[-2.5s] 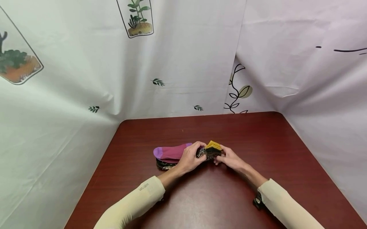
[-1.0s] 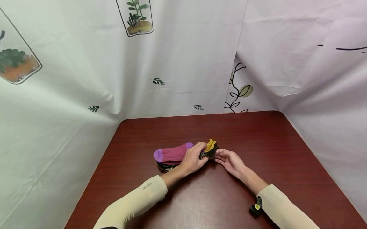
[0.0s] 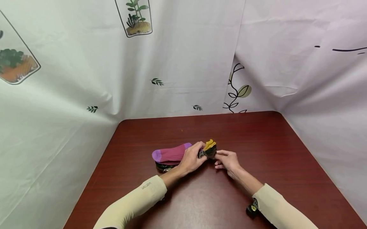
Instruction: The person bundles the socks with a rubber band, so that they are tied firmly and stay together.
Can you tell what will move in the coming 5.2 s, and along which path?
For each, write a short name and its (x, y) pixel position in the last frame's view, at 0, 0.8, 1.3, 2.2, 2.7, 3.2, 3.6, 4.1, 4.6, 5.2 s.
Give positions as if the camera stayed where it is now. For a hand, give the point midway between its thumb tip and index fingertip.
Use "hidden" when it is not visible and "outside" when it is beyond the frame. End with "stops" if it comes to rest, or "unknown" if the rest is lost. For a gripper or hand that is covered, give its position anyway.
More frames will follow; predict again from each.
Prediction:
right hand: (212, 156) (214, 156) (213, 159) (206, 164) (205, 164) (204, 159) (204, 172) (207, 166) (208, 167) (205, 166)

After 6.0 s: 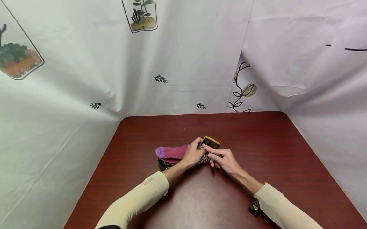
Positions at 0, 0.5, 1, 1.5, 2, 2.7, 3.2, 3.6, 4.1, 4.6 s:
thin rubber band: (212, 152) (214, 146) (214, 147) (216, 146) (219, 148) (218, 151) stops
left hand: (205, 147) (202, 144) (201, 144) (203, 146) (208, 150) (211, 153) (214, 155) stops
right hand: (205, 152) (209, 146) (211, 144) (211, 144) (213, 147) (212, 152) stops

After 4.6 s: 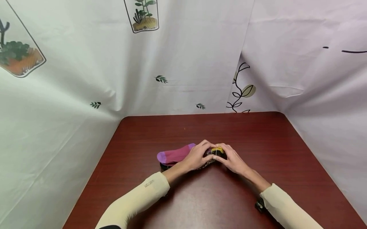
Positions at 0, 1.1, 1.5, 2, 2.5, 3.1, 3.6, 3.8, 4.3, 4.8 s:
thin rubber band: (216, 151) (217, 156) (218, 153) (219, 157) stops
left hand: (214, 153) (210, 160) (204, 159) (201, 162) (192, 163) (174, 155) (173, 157) (174, 155) (180, 151) (212, 151)
right hand: (212, 153) (216, 159) (217, 155) (219, 159) (222, 162) (222, 155) stops

